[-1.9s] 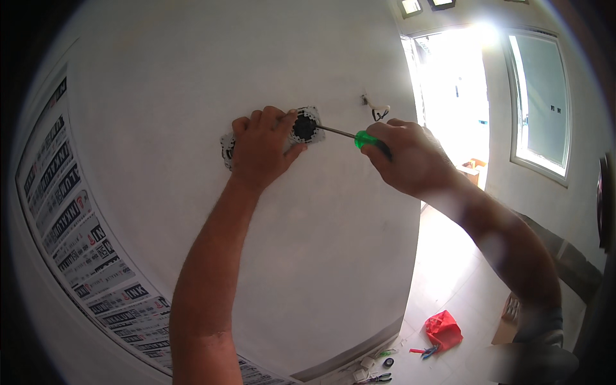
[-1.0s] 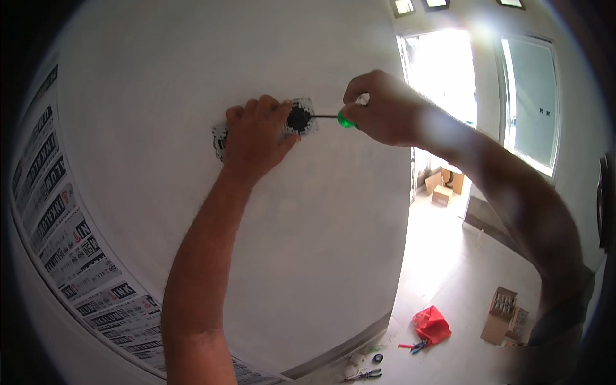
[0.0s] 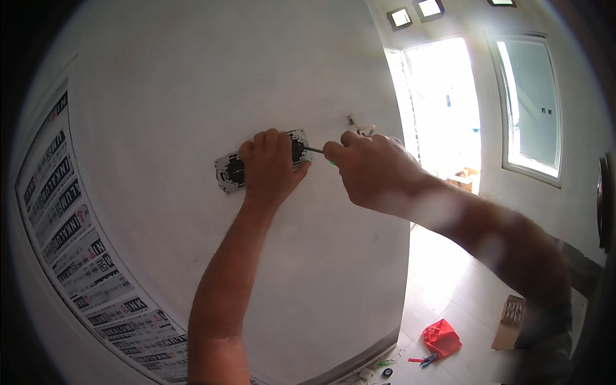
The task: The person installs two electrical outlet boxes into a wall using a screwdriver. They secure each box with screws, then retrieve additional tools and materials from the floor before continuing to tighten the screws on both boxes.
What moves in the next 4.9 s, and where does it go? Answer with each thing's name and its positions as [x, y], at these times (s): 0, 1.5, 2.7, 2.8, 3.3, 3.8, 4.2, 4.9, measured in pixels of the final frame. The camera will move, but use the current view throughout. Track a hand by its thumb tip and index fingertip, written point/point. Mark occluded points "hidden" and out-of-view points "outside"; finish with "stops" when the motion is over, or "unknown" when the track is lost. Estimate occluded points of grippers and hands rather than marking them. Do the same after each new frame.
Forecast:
large green and black screwdriver: [327, 155] [344, 165] hidden hidden hidden [400, 316] [344, 237] [330, 220]
left hand: [304, 164]/[288, 135] [308, 163]/[289, 135] outside outside outside [308, 269]/[298, 261] [287, 178]/[282, 165] [288, 180]/[284, 170]
right hand: [357, 173]/[344, 159] [358, 183]/[352, 167] [460, 381]/[461, 383] [456, 377]/[457, 379] [443, 379]/[442, 377] [404, 325]/[403, 315] [349, 254]/[354, 237] [336, 239]/[339, 222]

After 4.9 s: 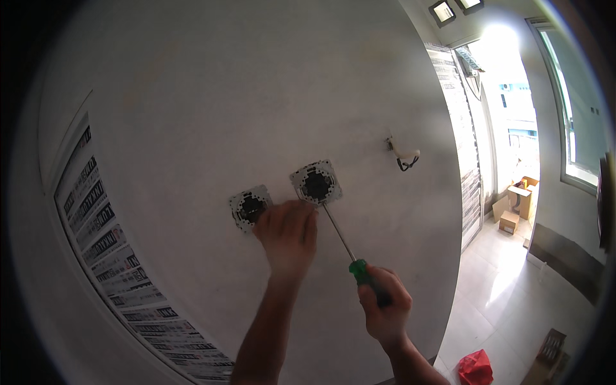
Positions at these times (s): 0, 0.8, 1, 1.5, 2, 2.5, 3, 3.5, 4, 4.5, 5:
large green and black screwdriver: [357, 266] [354, 270] [356, 270] [355, 267] [367, 263] [373, 260] [372, 260] [346, 269] [334, 255] [330, 259] [329, 259]
left hand: [313, 216]/[306, 207] [339, 221]/[346, 215] [339, 221]/[345, 213] [339, 223]/[343, 213] [356, 219]/[359, 208] [356, 211]/[363, 205] [356, 213]/[361, 206] [328, 223]/[335, 214] [315, 208]/[330, 211] [310, 205]/[330, 207] [310, 203]/[330, 207]
right hand: [361, 288]/[367, 269] [416, 307]/[406, 269] [413, 310]/[406, 275] [381, 285]/[383, 266] [370, 284]/[376, 268] [430, 288]/[431, 259] [377, 285]/[383, 266] [351, 293]/[359, 274] [339, 280]/[344, 261] [331, 280]/[336, 264] [332, 278]/[337, 263]

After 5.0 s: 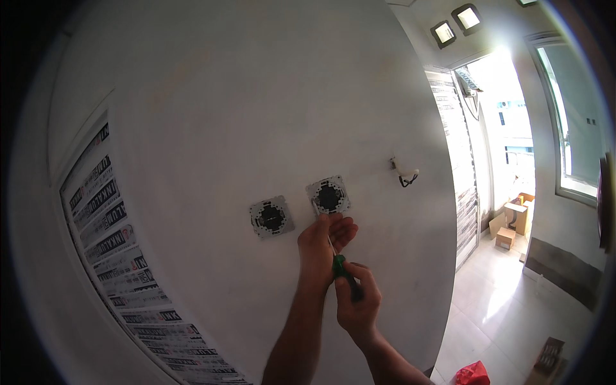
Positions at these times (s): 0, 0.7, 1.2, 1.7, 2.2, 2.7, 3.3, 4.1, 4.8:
large green and black screwdriver: [339, 263] [370, 253] [367, 249] [381, 259] [386, 276] outside outside outside outside
left hand: [323, 212]/[341, 217] [334, 218]/[326, 224] [332, 213]/[321, 218] [332, 216]/[308, 209] [330, 218]/[311, 207] [349, 288]/[342, 279] outside outside outside
right hand: [341, 279]/[346, 266] [375, 270]/[379, 256] [370, 264]/[375, 251] [386, 276]/[389, 262] [391, 294]/[394, 281] outside outside outside outside

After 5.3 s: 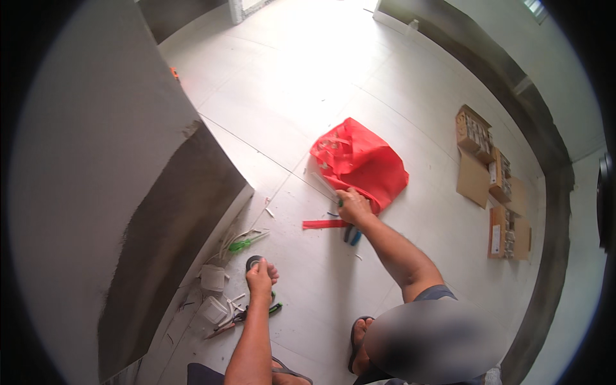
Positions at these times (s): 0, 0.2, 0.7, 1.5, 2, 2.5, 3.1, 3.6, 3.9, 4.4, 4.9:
large green and black screwdriver: [337, 197] [334, 183] [404, 181] [397, 255] [387, 259] [379, 274] [329, 272] [316, 299] stops
red fabric bag: [360, 164] [352, 159] [383, 152] [367, 187] stops
small green screwdriver: [243, 244] [243, 244] [243, 244] [243, 244] [243, 244] [254, 249] [262, 288] stops
black electrical tape roll: [254, 263] [254, 263] [254, 263] [254, 263] [254, 263] [262, 264] [285, 289] stops
white square switch cover: [213, 278] [213, 278] [213, 278] [213, 278] [213, 278] [220, 277] [228, 276] [241, 295] stops
left hand: [261, 257]/[269, 266] [256, 262]/[265, 270] [230, 282]/[230, 281] [243, 289]/[235, 282] [230, 295]/[218, 285] [255, 256]/[248, 246] [233, 273]/[223, 263] [247, 303]/[244, 296] [238, 309]/[244, 303] [212, 288]/[218, 287] [206, 281]/[207, 283]
right hand: [339, 206]/[337, 196] [344, 190]/[345, 174] [401, 181]/[400, 179] [406, 255]/[402, 245] [395, 263]/[393, 251] [388, 280]/[385, 268] [341, 278]/[344, 266] [251, 221]/[246, 217] [250, 217]/[249, 214] [244, 285]/[242, 283] [271, 266]/[269, 263]

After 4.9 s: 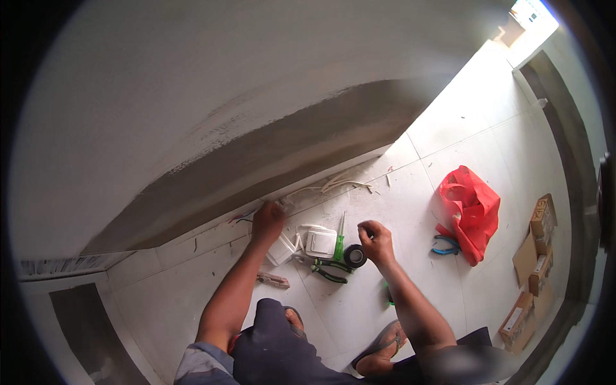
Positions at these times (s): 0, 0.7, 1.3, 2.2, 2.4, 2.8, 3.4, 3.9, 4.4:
green and black pliers: [325, 268] [325, 268] [325, 268] [322, 287] [334, 305] stops
white square switch cover: [321, 242] [321, 242] [321, 242] [321, 242] [321, 242] [317, 245] [312, 291] stops
white square switch cover: [279, 250] [279, 250] [279, 250] [254, 253] [229, 263] [232, 292] [235, 295] [242, 296] [242, 296]
white cable sheath offcut: [350, 183] [337, 207] [352, 220] stops
left hand: [279, 208]/[277, 210] [236, 230]/[240, 235] [308, 261]/[297, 250] [257, 254]/[243, 254] [226, 261]/[222, 265] [222, 289]/[222, 293] [224, 291]/[222, 294] [224, 271]/[206, 262] [208, 259]/[202, 252]
right hand: [360, 229]/[359, 226] [352, 233]/[344, 218] [371, 248]/[368, 245] [332, 297]/[332, 282] [324, 279]/[326, 266] [322, 261]/[320, 230] [325, 282]/[323, 261] [361, 265]/[362, 258] [397, 250]/[395, 246]

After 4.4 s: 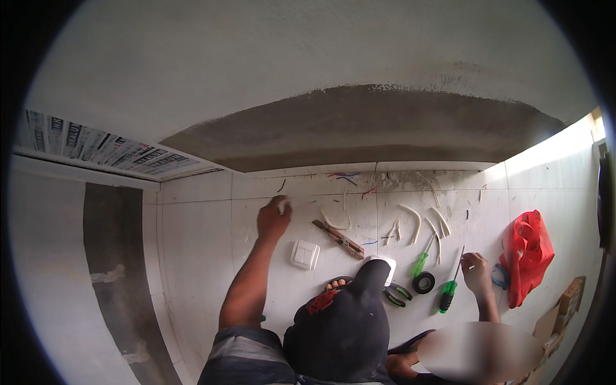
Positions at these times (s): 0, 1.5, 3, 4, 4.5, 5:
white square switch cover: [385, 268] [385, 268] [383, 271] [374, 273] [322, 210] [290, 202]
reddish utility knife: [340, 239] [340, 239] [340, 239] [340, 239] [340, 239] [354, 238]
left hand: [288, 204]/[283, 196] [361, 189]/[362, 178] [374, 267]/[379, 257] [361, 274]/[366, 260] [321, 215]/[314, 214] [290, 201]/[285, 202]
right hand: [463, 263]/[464, 259] [431, 375]/[429, 374] outside/[413, 384] [504, 372]/[506, 368] [426, 247]/[422, 236] [364, 260]/[366, 251]

